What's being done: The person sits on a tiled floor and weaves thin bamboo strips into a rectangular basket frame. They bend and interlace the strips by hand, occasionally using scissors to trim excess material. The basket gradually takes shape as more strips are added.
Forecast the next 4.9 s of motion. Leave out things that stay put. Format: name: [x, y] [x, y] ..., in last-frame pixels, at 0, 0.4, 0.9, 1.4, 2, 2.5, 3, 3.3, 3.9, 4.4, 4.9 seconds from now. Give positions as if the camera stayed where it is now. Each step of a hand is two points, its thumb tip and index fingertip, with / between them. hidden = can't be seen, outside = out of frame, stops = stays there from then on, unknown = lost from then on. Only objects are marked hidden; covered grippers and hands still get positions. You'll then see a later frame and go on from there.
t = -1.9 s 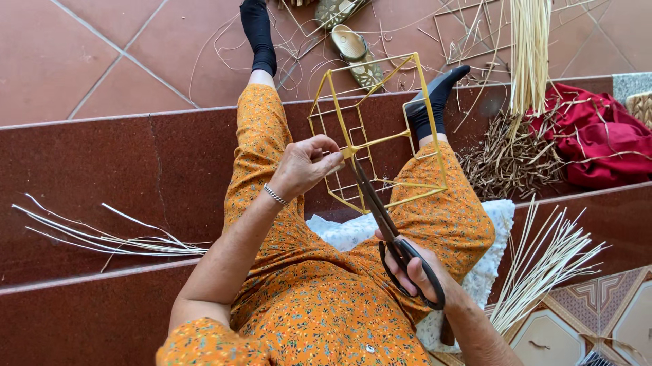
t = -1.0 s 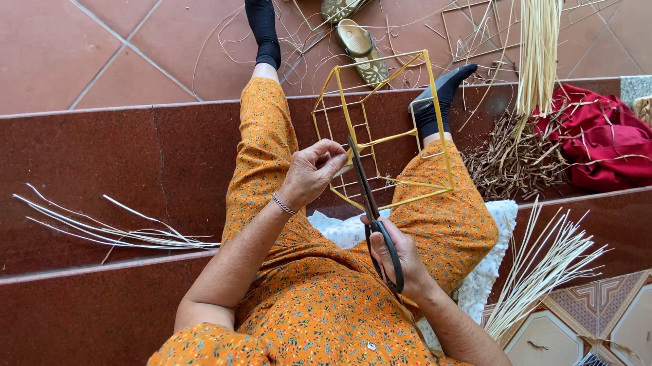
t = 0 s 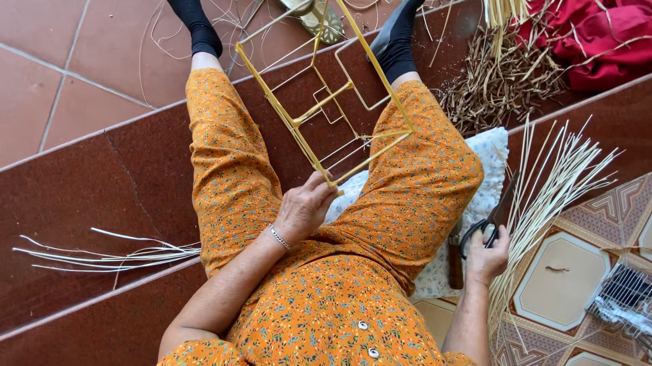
yellow bamboo basket frame: [326, 94] [325, 60] [317, 50] [319, 66] [316, 57] [318, 61] [317, 62] [316, 61] [314, 62] stops
large black scissors: [490, 224] [479, 232] stops
roll of yellowish tape: hidden [317, 137] [292, 77] [288, 67] [334, 157] [347, 169] [344, 163] [344, 161] [347, 160] hidden hidden
left hand: [338, 196]/[333, 192] [319, 127]/[315, 130] [281, 30]/[280, 33] [274, 28]/[272, 28] [339, 160]/[341, 155] [350, 184]/[350, 153] [355, 163]/[352, 143] [355, 163]/[355, 145] [345, 176]/[343, 152] [309, 164]/[292, 168] [305, 162]/[295, 159]
right hand: [477, 228]/[503, 224] [481, 232]/[493, 231] [340, 148]/[339, 137] [373, 120]/[365, 118] [371, 142]/[367, 139] [374, 156]/[377, 161] [377, 142]/[382, 143] [376, 140]/[380, 142] [375, 135]/[385, 124] [374, 134]/[385, 131] [372, 135]/[373, 137]

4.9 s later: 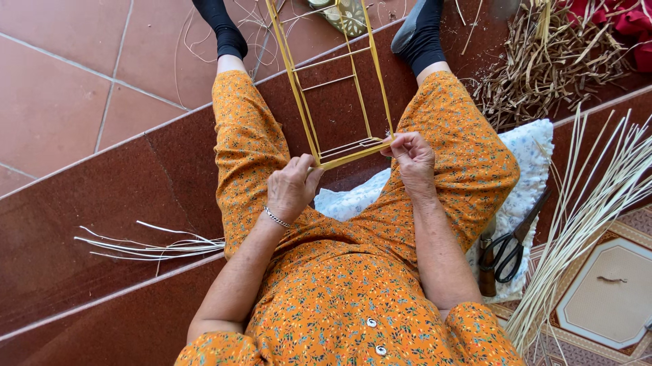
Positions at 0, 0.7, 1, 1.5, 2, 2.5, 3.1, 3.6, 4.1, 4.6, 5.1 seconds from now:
yellow bamboo basket frame: [328, 71] [327, 68] [328, 67] [315, 49] [311, 37] [309, 36] [311, 40] [310, 38] [312, 36] [312, 44] [319, 41]
roll of yellowish tape: hidden [284, 170] [284, 166] [302, 155] [304, 154] [300, 157] [299, 155] [300, 153] [305, 153] hidden hidden
left hand: [322, 170]/[311, 167] [320, 166]/[322, 159] [323, 162]/[321, 158] [343, 151]/[334, 153] [349, 154]/[340, 151] [347, 151]/[338, 152] [347, 151]/[338, 152] [350, 150]/[337, 151] [351, 147]/[337, 151] [341, 147]/[331, 150] [338, 150]/[327, 119]
right hand: [392, 140]/[394, 142] [391, 142]/[384, 143] [380, 146]/[381, 139] [401, 119]/[409, 111] [395, 114]/[386, 113] [402, 98]/[397, 91] [410, 97]/[409, 95] [396, 106]/[406, 96] [392, 108]/[408, 93] [350, 140]/[385, 103] [507, 239]/[522, 236]

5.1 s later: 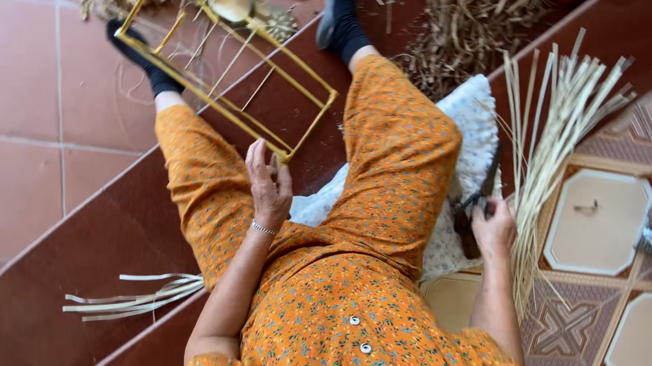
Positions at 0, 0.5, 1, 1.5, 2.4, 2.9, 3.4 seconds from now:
yellow bamboo basket frame: [229, 69] [243, 80] [250, 84] [253, 88] [244, 86] [233, 90] [282, 114]
large black scissors: [483, 198] [502, 201] [381, 221] [327, 208] [450, 187] [508, 210] [512, 217]
roll of yellowish tape: hidden hidden hidden hidden hidden [280, 147] [233, 129]
left hand: [283, 166]/[260, 141] [287, 162]/[288, 158] [287, 170]/[285, 171] [287, 173]/[285, 175] [304, 179]/[299, 179] [276, 115]/[269, 119] [209, 70]/[206, 74]
right hand: [476, 205]/[489, 199] [486, 206]/[511, 206] [397, 232]/[372, 202] [334, 215]/[330, 200] [450, 199]/[447, 182] [495, 216]/[520, 212] [457, 171]/[459, 165]

